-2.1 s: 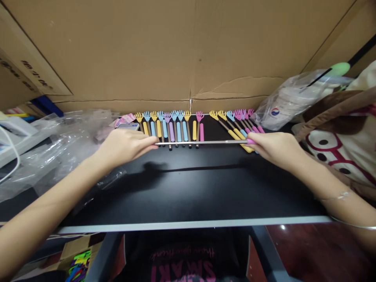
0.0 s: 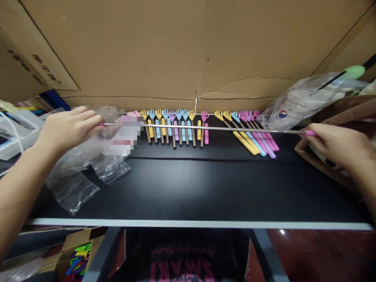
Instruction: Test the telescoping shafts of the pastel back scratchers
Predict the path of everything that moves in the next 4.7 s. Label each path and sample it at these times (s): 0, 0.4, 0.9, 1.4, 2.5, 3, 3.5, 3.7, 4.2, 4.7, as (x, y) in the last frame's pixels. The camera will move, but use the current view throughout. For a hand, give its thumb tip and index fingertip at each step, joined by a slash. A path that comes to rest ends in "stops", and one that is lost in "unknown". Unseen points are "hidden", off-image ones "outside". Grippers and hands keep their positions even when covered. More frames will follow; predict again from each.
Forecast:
pink telescoping back scratcher: (207, 128) (207, 132) (211, 140) (209, 147) (209, 125) (211, 130) (209, 133) (212, 135) (210, 148) (211, 137)
left hand: (102, 123)/(95, 127) (104, 129)/(93, 130) (159, 141)/(147, 139) (193, 149)/(183, 149) (109, 122)/(103, 125) (102, 126)/(99, 127) (134, 132)/(127, 132) (160, 135)/(149, 136) (194, 147)/(189, 147) (168, 137)/(158, 138)
right hand: (304, 138)/(312, 139) (304, 136)/(308, 137) (262, 140)/(270, 145) (221, 145)/(227, 147) (302, 134)/(312, 135) (298, 139)/(312, 142) (274, 138)/(285, 142) (247, 139)/(260, 143) (212, 149)/(221, 148) (245, 141)/(259, 143)

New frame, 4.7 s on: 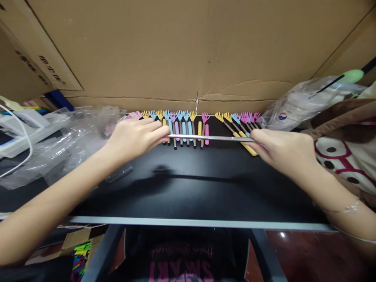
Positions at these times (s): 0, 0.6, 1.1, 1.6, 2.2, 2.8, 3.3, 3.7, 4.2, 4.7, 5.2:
pink telescoping back scratcher: (211, 138) (210, 129) (210, 129) (213, 129) (211, 129) (209, 138) (208, 146) (207, 152) (208, 145) (211, 120) (210, 118)
left hand: (170, 137)/(159, 138) (117, 122)/(112, 122) (103, 121)/(102, 122) (103, 125)/(107, 122) (104, 124)/(115, 118) (146, 135)/(148, 132) (178, 144)/(173, 144) (192, 151)/(186, 150) (183, 140)/(177, 141) (128, 109)/(123, 109) (97, 109)/(98, 108)
right hand: (245, 142)/(258, 145) (294, 140)/(304, 143) (308, 142)/(311, 142) (307, 140)/(312, 139) (306, 138)/(301, 132) (265, 142)/(262, 140) (233, 147)/(236, 148) (216, 152)/(220, 153) (229, 144)/(233, 145) (289, 133)/(286, 130) (316, 132)/(310, 126)

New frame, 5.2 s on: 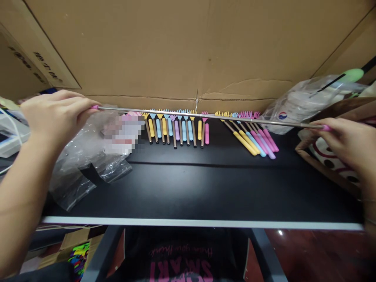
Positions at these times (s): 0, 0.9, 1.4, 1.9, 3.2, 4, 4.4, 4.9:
pink telescoping back scratcher: (210, 117) (216, 125) (217, 130) (217, 134) (213, 151) (211, 138) (213, 127) (210, 127)
left hand: (95, 108)/(96, 107) (106, 123)/(103, 123) (108, 124)/(102, 128) (121, 130)/(117, 131) (193, 153)/(179, 151) (167, 138)/(156, 140) (113, 119)/(104, 127) (90, 118)/(83, 127)
right hand: (316, 131)/(310, 125) (320, 131)/(315, 125) (315, 133)/(325, 137) (299, 136)/(308, 139) (224, 149)/(232, 151) (251, 143)/(261, 144) (297, 140)/(311, 138) (315, 138)/(325, 138)

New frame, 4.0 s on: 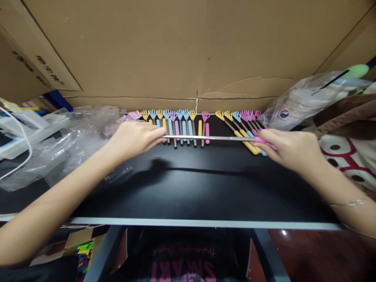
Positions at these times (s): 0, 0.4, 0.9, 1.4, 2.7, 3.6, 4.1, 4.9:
pink telescoping back scratcher: (211, 138) (213, 127) (210, 127) (214, 124) (206, 144) (207, 147) (205, 159) (229, 169)
left hand: (167, 138)/(156, 140) (113, 121)/(104, 128) (91, 119)/(84, 129) (96, 124)/(97, 126) (168, 141)/(157, 144) (186, 148)/(185, 146) (184, 161)/(189, 156) (187, 164)/(190, 152)
right hand: (251, 142)/(263, 143) (300, 138)/(314, 136) (318, 136)/(329, 136) (319, 132)/(334, 129) (237, 147)/(251, 149) (227, 152)/(221, 147) (222, 163)/(216, 160) (251, 178)/(238, 170)

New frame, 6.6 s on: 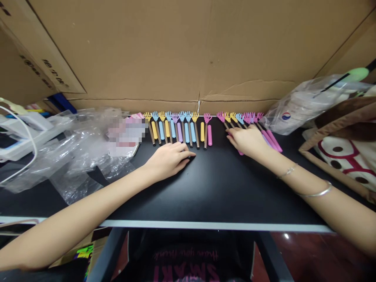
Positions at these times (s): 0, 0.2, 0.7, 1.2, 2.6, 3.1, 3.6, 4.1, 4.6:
pink-clawed back scratcher shaft: (206, 131) (206, 131) (206, 131) (206, 131) (207, 133) (212, 134) (212, 135) stops
pink handle grip: (210, 136) (210, 136) (210, 136) (210, 136) (213, 136) (224, 145) (224, 146) (228, 151) (228, 149)
right hand: (229, 135)/(229, 133) (229, 135)/(229, 133) (230, 135)/(228, 132) (220, 137)/(217, 132) (212, 150)/(211, 148) (217, 148)/(220, 144) (219, 148)/(220, 142) (222, 150)/(218, 147) (222, 147)/(218, 144)

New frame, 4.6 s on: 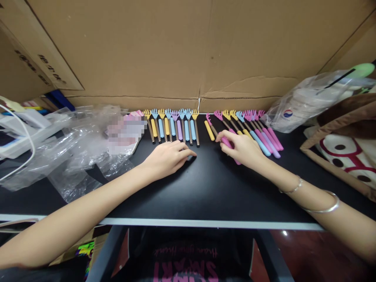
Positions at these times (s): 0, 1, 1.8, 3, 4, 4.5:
pink-clawed back scratcher shaft: (216, 132) (183, 147) (181, 141) (179, 144) stops
pink handle grip: (229, 146) (217, 139) (229, 142) (226, 150) stops
yellow handle grip: (210, 131) (226, 128) stops
left hand: (187, 157)/(194, 155) (190, 150)/(194, 146) (182, 143)/(186, 139) (182, 146)/(188, 141) stops
right hand: (223, 145)/(218, 142) (216, 148)/(213, 149) (221, 144)/(222, 142) (220, 152)/(221, 149) (216, 152)/(216, 152) (217, 151)/(217, 151)

